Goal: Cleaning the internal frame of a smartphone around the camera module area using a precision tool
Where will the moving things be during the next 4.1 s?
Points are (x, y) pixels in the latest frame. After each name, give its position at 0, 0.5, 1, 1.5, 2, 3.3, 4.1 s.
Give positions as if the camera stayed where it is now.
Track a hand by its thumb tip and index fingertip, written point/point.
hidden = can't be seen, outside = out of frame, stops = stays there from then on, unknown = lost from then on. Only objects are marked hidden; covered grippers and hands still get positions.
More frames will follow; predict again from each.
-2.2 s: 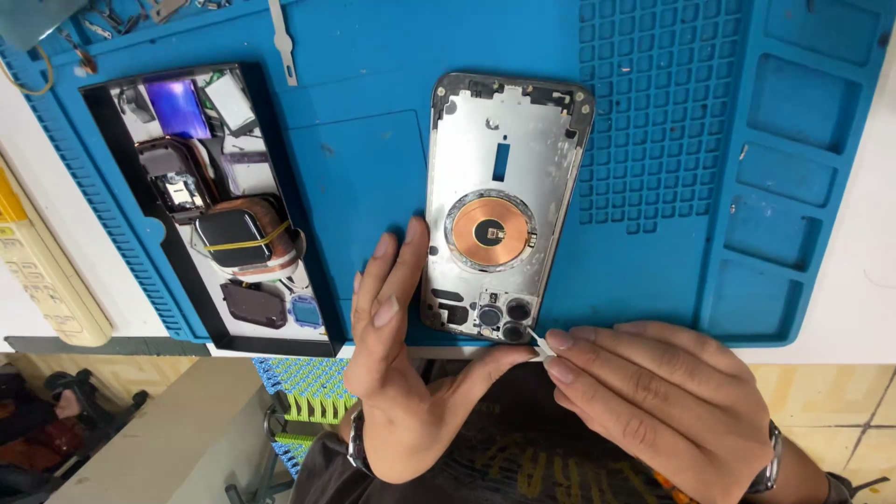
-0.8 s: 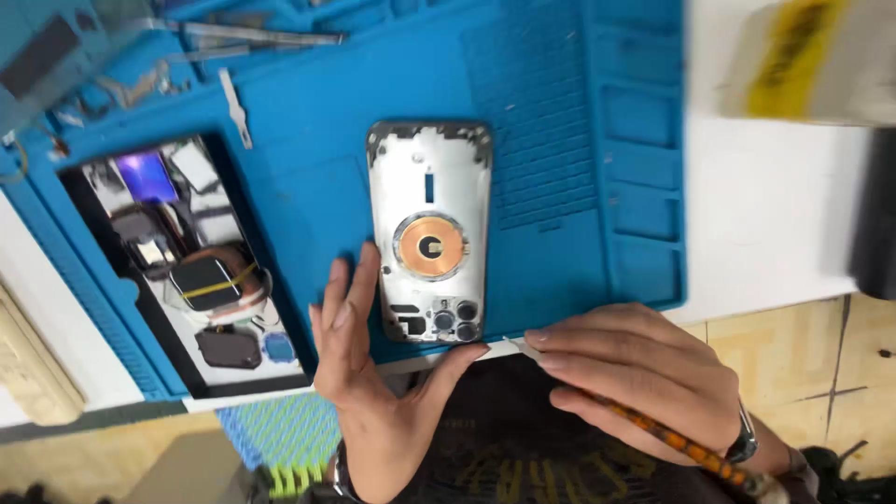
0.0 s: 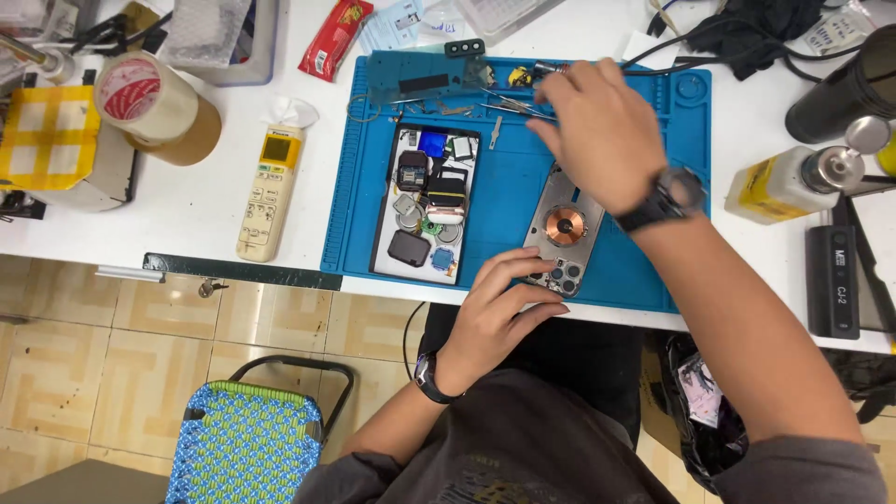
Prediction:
black curved tweezers: (521, 109) (508, 97) (643, 368) (682, 329) (644, 306) (636, 305) (658, 311)
left hand: (563, 309)/(556, 299) (530, 296)/(529, 281) (604, 325)/(609, 316) (584, 292)/(560, 257) (589, 277)/(554, 213) (593, 272)/(554, 211) (600, 276)/(581, 243)
right hand: (531, 127)/(544, 94) (536, 103)/(529, 90) (652, 365)/(640, 330) (650, 307)/(658, 273) (624, 292)/(622, 257) (614, 281)/(618, 258) (623, 295)/(632, 264)

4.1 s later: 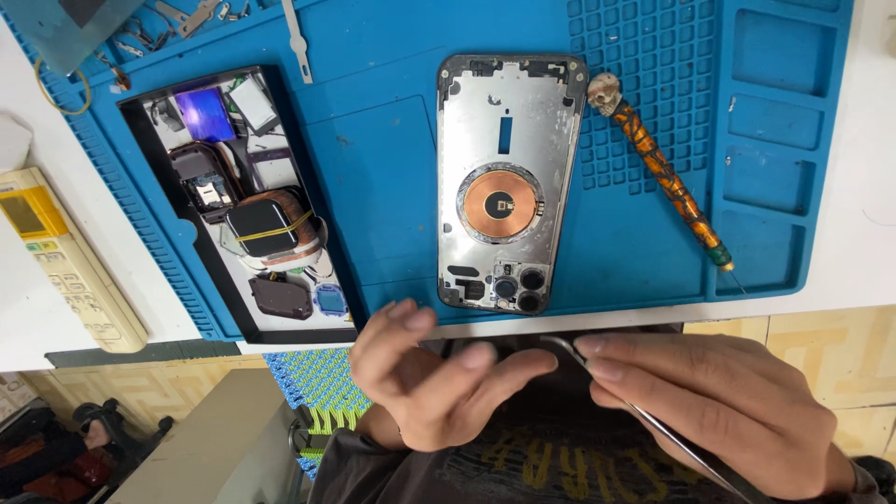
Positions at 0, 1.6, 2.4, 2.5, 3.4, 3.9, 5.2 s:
smartphone frame with copper coil: (504, 183) (504, 183) (504, 183) (504, 183) (499, 190) (535, 181) (522, 177)
orange-handled precision knife: (664, 174) (664, 174) (632, 168) (670, 178) (667, 435) (614, 411) (614, 402)
black curved tweezers: (655, 424) hidden (632, 98) stops
left hand: (543, 357)/(476, 362) outside outside (557, 475)/(476, 473) (520, 324)/(388, 312) (489, 318)/(408, 280) (492, 311)/(402, 281)
right hand: (585, 404)/(595, 360) outside (657, 322)/(684, 266) (692, 316)/(702, 247) (560, 372)/(566, 369) (530, 378)/(516, 357) (538, 348)/(515, 322)

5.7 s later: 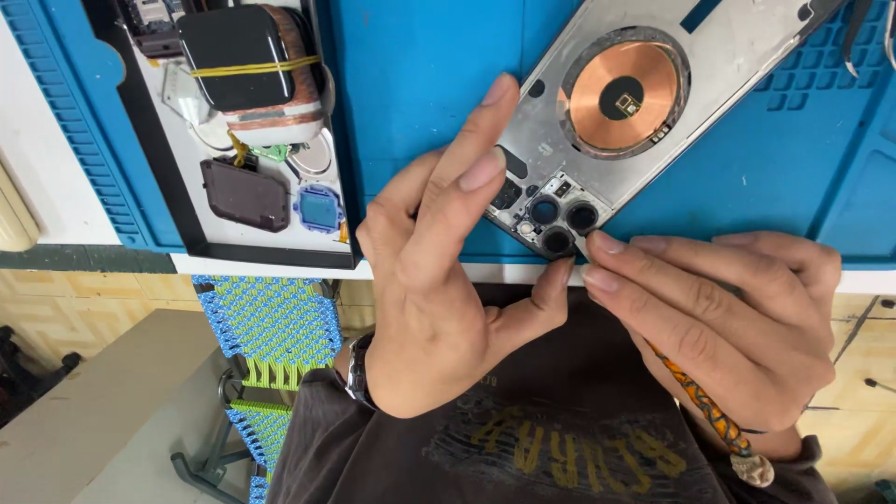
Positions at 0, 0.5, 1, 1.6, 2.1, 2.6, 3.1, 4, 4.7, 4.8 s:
smartphone frame with copper coil: (644, 73) (659, 65) (657, 65) (647, 68) (639, 72) (636, 59) (627, 60) (643, 66) (655, 64) (658, 62)
orange-handled precision knife: (675, 372) (682, 378) (739, 369) (731, 362) (721, 390) (706, 332) (702, 325) (704, 322) (697, 330) (692, 331)
left hand: (568, 240)/(500, 170) (563, 233)/(512, 168) (609, 236)/(551, 159) (616, 243)/(562, 167) (623, 304)/(619, 306) (577, 249)/(529, 241) (576, 242)/(549, 245) (572, 249)/(553, 250) stops
right hand: (597, 286)/(589, 264) (589, 285)/(595, 272) (677, 323)/(627, 269) (696, 338)/(641, 280) (713, 390)/(641, 352) (692, 356)/(631, 295) (674, 334)/(624, 283) (707, 373)/(617, 278) (692, 382)/(619, 292) (689, 390)/(614, 294)

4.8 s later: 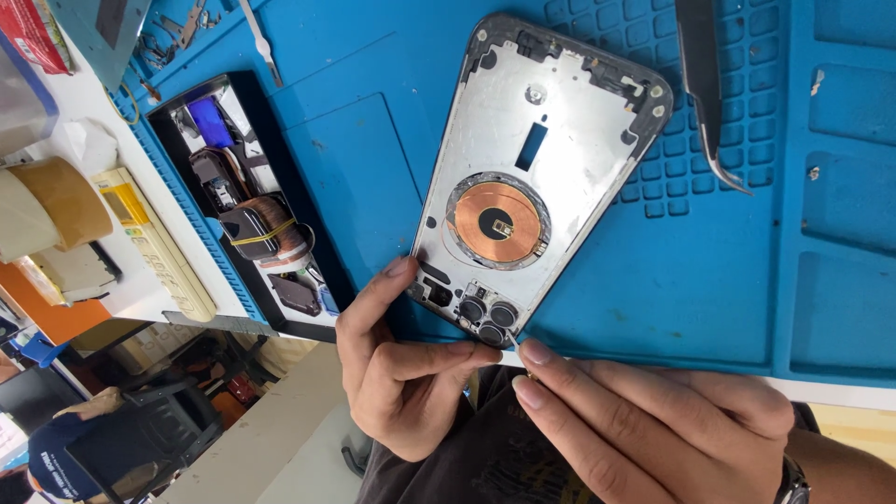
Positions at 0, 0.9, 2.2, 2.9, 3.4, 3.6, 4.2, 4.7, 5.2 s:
smartphone frame with copper coil: (518, 185) (514, 184) (513, 223) (519, 214) (518, 210) (516, 211) (523, 204) (530, 203) (532, 201)
orange-handled precision knife: (581, 448) (593, 462) outside outside outside outside outside outside outside
left hand: (488, 346)/(468, 346) (488, 351)/(460, 350) (508, 402)/(373, 393) (508, 379)/(394, 353) (510, 369)/(394, 351) (511, 373)/(401, 357) (495, 383)/(463, 380) (521, 375)/(492, 369) (520, 372)/(488, 373)
right hand: outside/(515, 397) outside/(526, 398) (551, 466)/(531, 418) (549, 469)/(522, 399) outside/(537, 399) outside/(538, 427) outside/(542, 408) (533, 475)/(525, 402) (533, 488)/(523, 400)

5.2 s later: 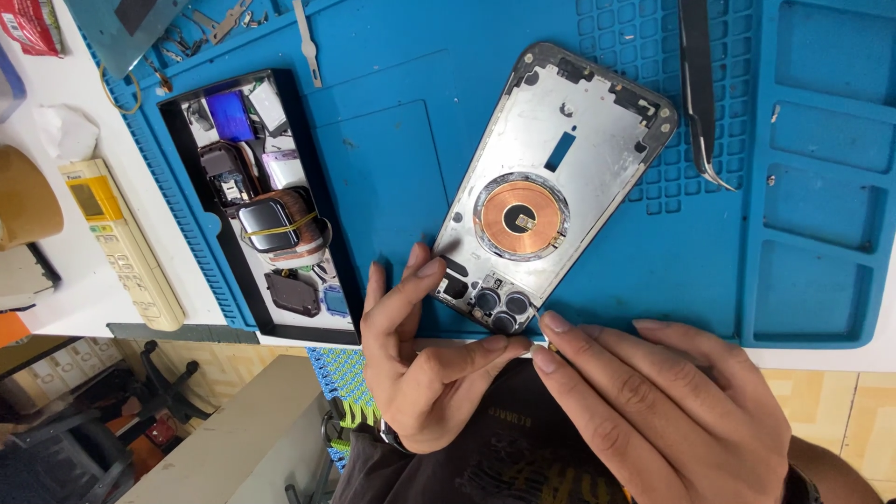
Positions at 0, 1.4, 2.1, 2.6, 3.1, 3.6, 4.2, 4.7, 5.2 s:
smartphone frame with copper coil: (540, 189) (543, 189) (546, 187) (556, 184) (573, 192) (577, 193) (578, 187) (544, 192) (544, 192)
orange-handled precision knife: (616, 441) (609, 430) (621, 430) (606, 363) hidden hidden hidden (691, 460) outside
left hand: (523, 345)/(495, 345) (524, 343)/(494, 342) (522, 339)/(493, 343) (522, 312)/(495, 320) (532, 317)/(507, 317) (538, 324)/(511, 319) (526, 315)/(502, 315) (495, 468)/(478, 467) outside
right hand: (554, 428)/(537, 358) (555, 440)/(535, 358) (573, 436)/(542, 337) (568, 389)/(543, 322) (587, 376)/(543, 306) (600, 379)/(546, 301) (579, 348)/(529, 282) outside/(595, 380) outside

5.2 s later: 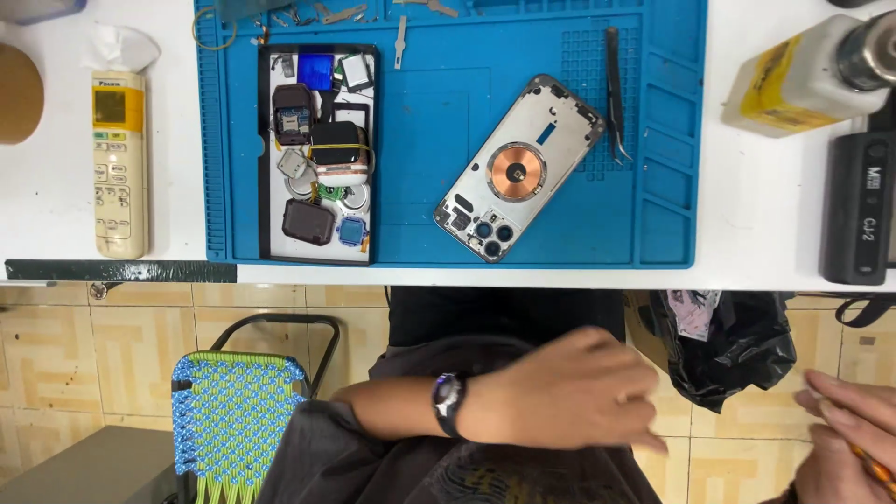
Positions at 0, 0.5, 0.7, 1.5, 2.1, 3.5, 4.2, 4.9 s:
smartphone frame with copper coil: (521, 168) (528, 156) (517, 150) (557, 219) stops
orange-handled precision knife: (865, 456) (789, 453) (725, 302) (657, 366) (566, 283) (542, 260) (542, 257) (544, 239)
left hand: (659, 455)/(624, 414) (551, 244)/(520, 171) (544, 241)/(501, 159) (516, 261)/(544, 172) (509, 217)/(489, 136) (493, 207)/(476, 142) stops
right hand: (827, 464)/(821, 396) (727, 378)/(714, 365) (671, 239)/(689, 217) (603, 337)/(594, 292) (519, 243)/(516, 227) (515, 240)/(501, 215) stops

